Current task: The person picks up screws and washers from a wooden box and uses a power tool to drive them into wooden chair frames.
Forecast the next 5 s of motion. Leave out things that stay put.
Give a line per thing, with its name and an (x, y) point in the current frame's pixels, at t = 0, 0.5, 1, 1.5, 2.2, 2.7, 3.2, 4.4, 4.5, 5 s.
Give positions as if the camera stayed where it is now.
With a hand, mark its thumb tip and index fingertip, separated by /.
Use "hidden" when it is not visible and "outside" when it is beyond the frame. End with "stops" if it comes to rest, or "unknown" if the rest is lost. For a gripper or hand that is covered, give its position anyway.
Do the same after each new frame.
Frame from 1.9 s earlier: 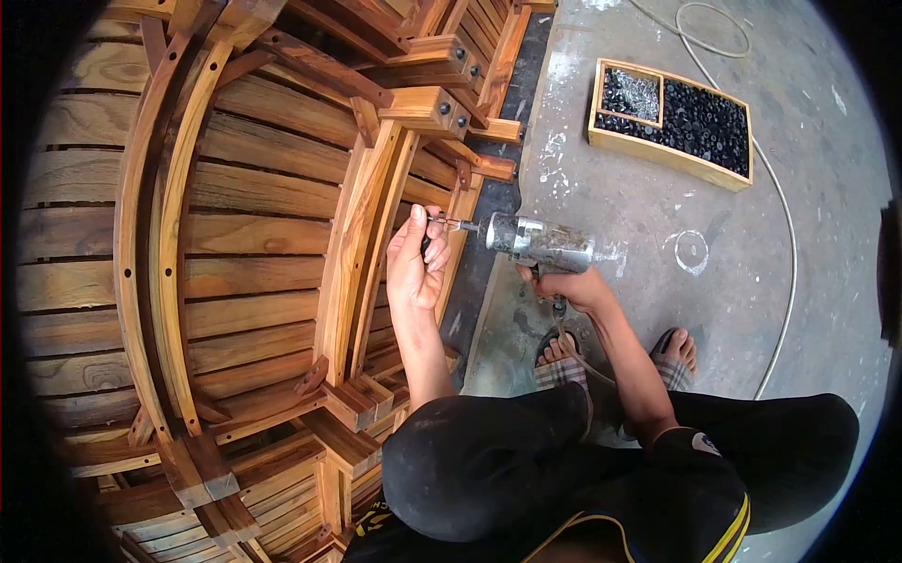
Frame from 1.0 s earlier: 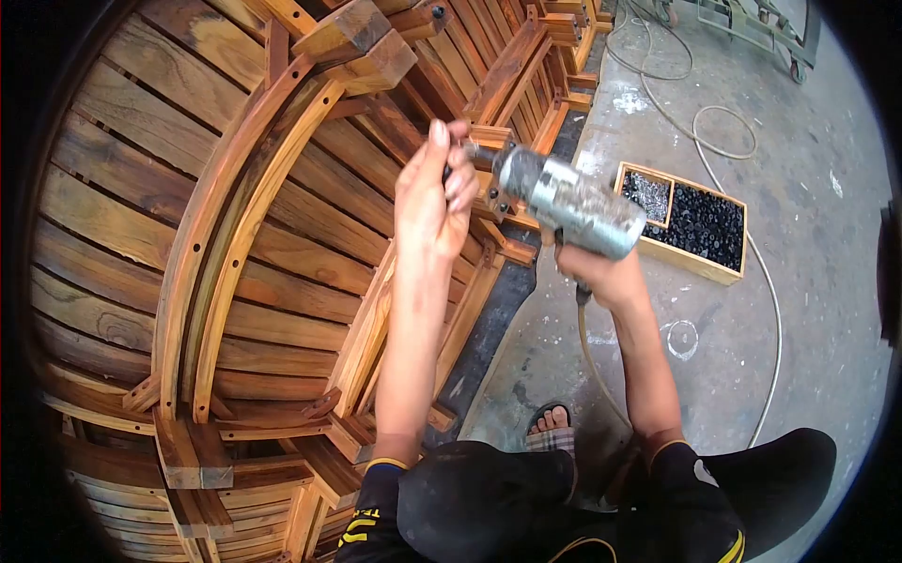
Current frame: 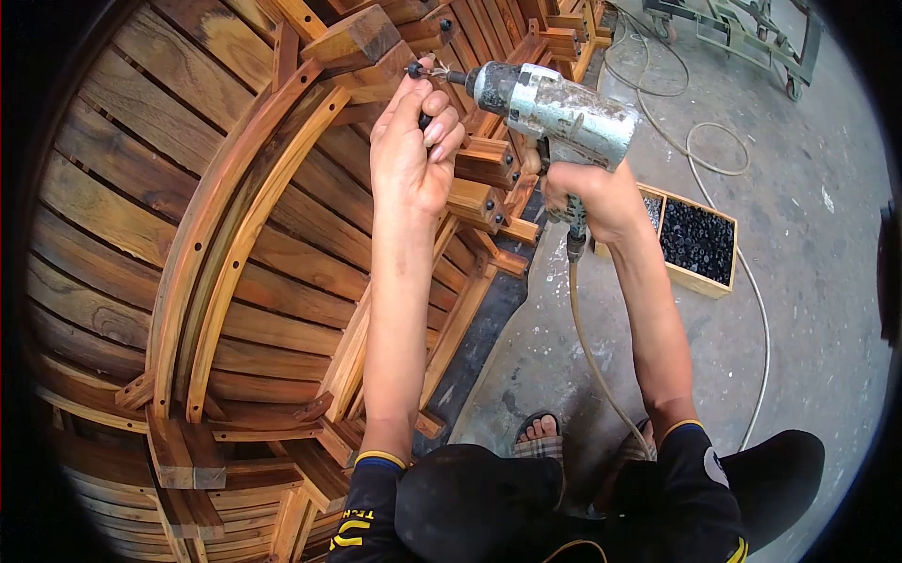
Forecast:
silver pneumatic impact driver: (564, 115) (565, 112) (564, 112) (563, 68) (559, 75) (555, 77) (552, 75) (561, 133) (561, 210) (506, 292)
handful of black washers: (424, 121) (424, 120) (425, 120) (507, 396) (524, 399) (526, 402) (528, 405) hidden hidden hidden
left hand: (423, 85)/(432, 64) (422, 84)/(430, 63) (426, 81)/(435, 63) (514, 379)/(522, 377) (524, 391)/(536, 375) (533, 383)/(550, 390) (532, 384)/(547, 392) (475, 329)/(489, 342) (427, 299)/(448, 309) (352, 223)/(381, 237)
right hand: (552, 178)/(536, 149) (552, 176)/(536, 149) (553, 175)/(538, 145) (575, 148)/(549, 115) (570, 157)/(538, 114) (549, 144)/(537, 121) (552, 143)/(538, 120) (556, 208)/(533, 148) (549, 274)/(535, 216) (502, 345)/(494, 310)

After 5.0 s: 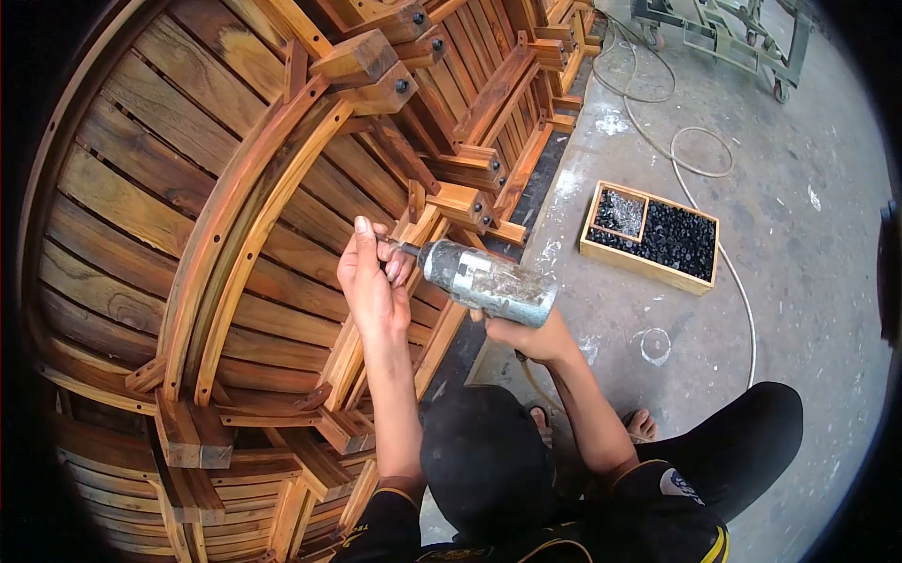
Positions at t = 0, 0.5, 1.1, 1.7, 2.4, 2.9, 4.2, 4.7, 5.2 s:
silver pneumatic impact driver: (489, 281) (520, 276) (561, 260) (539, 281) (523, 294) (527, 295) (529, 278) (545, 139) (517, 79)
black plastic foot washer: hidden hidden hidden hidden (391, 240) (396, 238) (419, 218) (397, 84) (374, 57)
handful of black washers: hidden hidden (472, 398) (417, 286) (391, 271) (392, 262) (416, 244) (406, 133) (405, 102)
left hand: (356, 221)/(380, 233) (388, 203)/(418, 200) (467, 379)/(479, 381) (409, 261)/(422, 254) (374, 234)/(400, 231) (379, 225)/(405, 233) (403, 205)/(433, 211) (399, 93)/(421, 76) (400, 70)/(397, 48)
right hand: (486, 328)/(478, 297) (506, 320)/(497, 292) (534, 311)/(524, 279) (523, 330)/(511, 305) (512, 337)/(507, 313) (517, 337)/(509, 312) (519, 317)/(515, 295) (530, 206)/(517, 176) (509, 152)/(492, 119)

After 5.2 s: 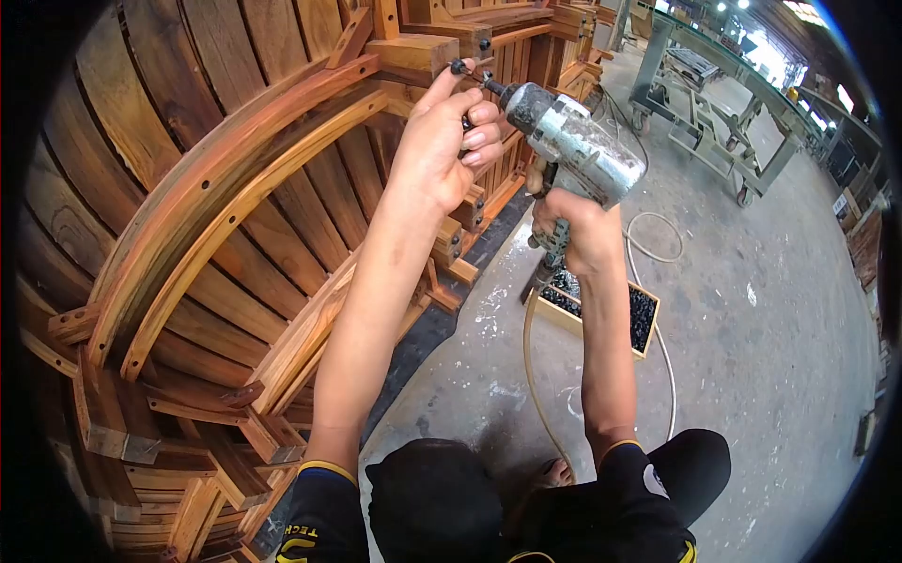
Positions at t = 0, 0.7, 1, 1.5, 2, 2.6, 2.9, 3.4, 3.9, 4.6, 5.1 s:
silver pneumatic impact driver: (578, 145) (580, 142) (582, 145) (585, 138) (587, 129) (591, 125) (590, 126) (566, 121) (567, 104) stops
left hand: (478, 91)/(481, 69) (476, 89)/(483, 70) (475, 93)/(482, 70) (471, 91)/(483, 80) (427, 365)/(439, 358) (451, 412)/(459, 414) (459, 398)/(462, 401) (467, 427)/(472, 430) (424, 348)/(436, 348) (353, 24)/(342, 29) (356, 22)/(345, 31)
right hand: (546, 204)/(542, 170) (549, 203)/(543, 159) (550, 201)/(545, 161) (557, 196)/(550, 154) (567, 190)/(556, 153) (572, 185)/(565, 157) (568, 182)/(562, 158) (541, 170)/(541, 150) (551, 161)/(541, 136) (549, 163)/(544, 142) (554, 151)/(551, 134)

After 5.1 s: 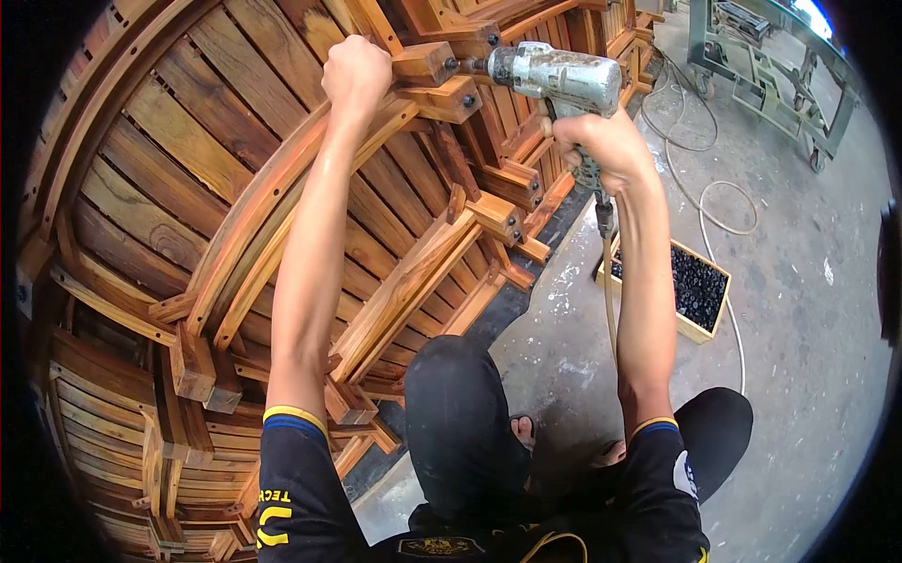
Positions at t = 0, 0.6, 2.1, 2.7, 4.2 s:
silver pneumatic impact driver: (558, 79) (562, 77) (560, 80) (560, 81) (578, 106)
left hand: (370, 48)/(365, 56) (369, 47)/(361, 60) (366, 49)/(360, 67) (362, 49)/(357, 65) (354, 62)/(374, 50)
right hand: (554, 128)/(549, 113) (563, 132)/(561, 120) (559, 134)/(551, 117) (555, 132)/(553, 118) (572, 163)/(562, 120)

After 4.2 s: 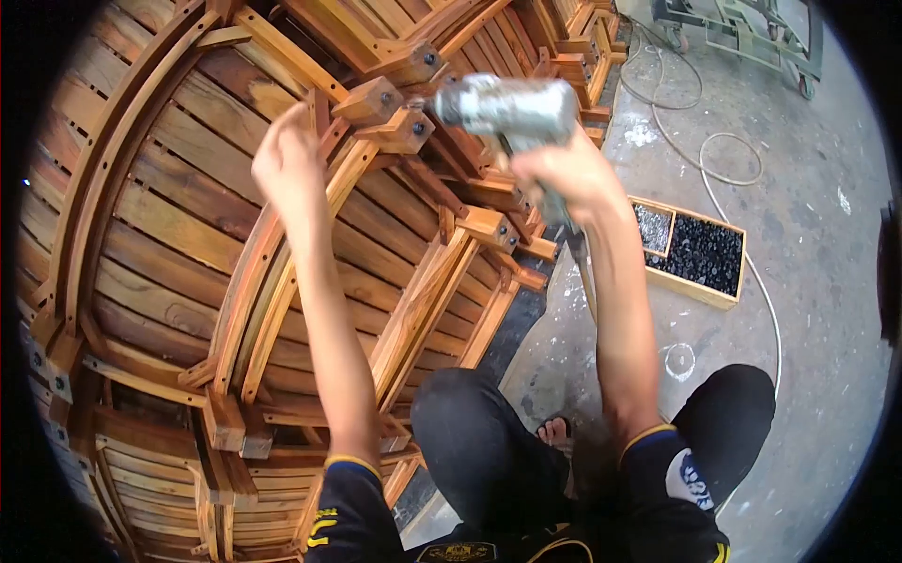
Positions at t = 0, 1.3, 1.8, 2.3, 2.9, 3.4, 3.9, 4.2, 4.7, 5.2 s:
silver pneumatic impact driver: (510, 108) (524, 393) (605, 329) (681, 273) (680, 297) (650, 366) (638, 398) (628, 411) (635, 415) (626, 484)
wooden box of screws and washers: (681, 249) (681, 249) (681, 249) (681, 249) (670, 272) (661, 331) (652, 352) (642, 364) (638, 382) (620, 422)
left hand: (292, 129)/(309, 110) (489, 464)/(499, 474) (473, 492)/(483, 496) (499, 467)/(508, 474) (550, 486)/(554, 494) (522, 483)/(530, 490) (515, 491)/(524, 498) (503, 486)/(512, 486) (495, 492)/(505, 495) (491, 480)/(500, 482)
right hand: (517, 170)/(499, 127) (530, 406)/(534, 393) (592, 346)/(606, 345) (679, 298)/(681, 304) (680, 327)/(680, 331) (651, 396)/(654, 399) (638, 428)/(646, 426) (629, 441)/(630, 445) (640, 449)/(641, 443) (614, 509)/(618, 501)

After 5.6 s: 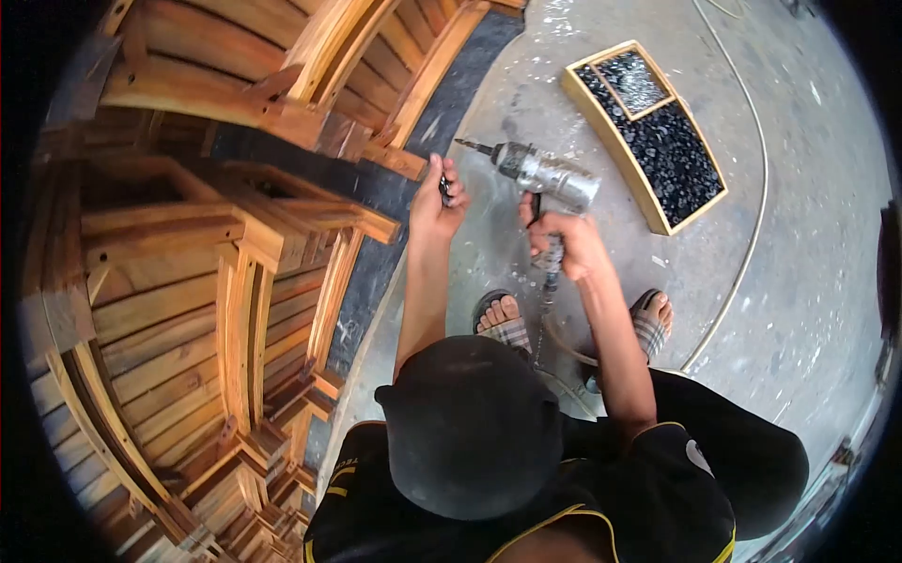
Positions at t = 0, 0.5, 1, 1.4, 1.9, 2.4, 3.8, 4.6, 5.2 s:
silver pneumatic impact driver: (550, 177) (493, 216) (511, 205) (507, 212) (519, 209) (517, 211) (498, 207) (492, 200) (492, 200)
handful of black washers: (445, 190) hidden hidden hidden (433, 215) (429, 202) hidden (431, 198) (430, 198)
black plastic foot washer: hidden hidden hidden hidden (427, 200) (428, 185) (439, 187) (438, 174) (435, 175)
left hand: (433, 155)/(447, 164) (402, 173)/(418, 185) (416, 166)/(436, 171) (422, 178)/(441, 178) (421, 199)/(432, 191) (417, 180)/(433, 176) (435, 175)/(441, 183) (429, 175)/(436, 173) (427, 175)/(436, 175)
right hand: (538, 228)/(528, 203) (490, 263)/(479, 244) (506, 251)/(496, 234) (503, 252)/(494, 235) (515, 252)/(506, 235) (513, 255)/(500, 237) (491, 244)/(484, 230) (483, 229)/(481, 217) (482, 229)/(479, 217)

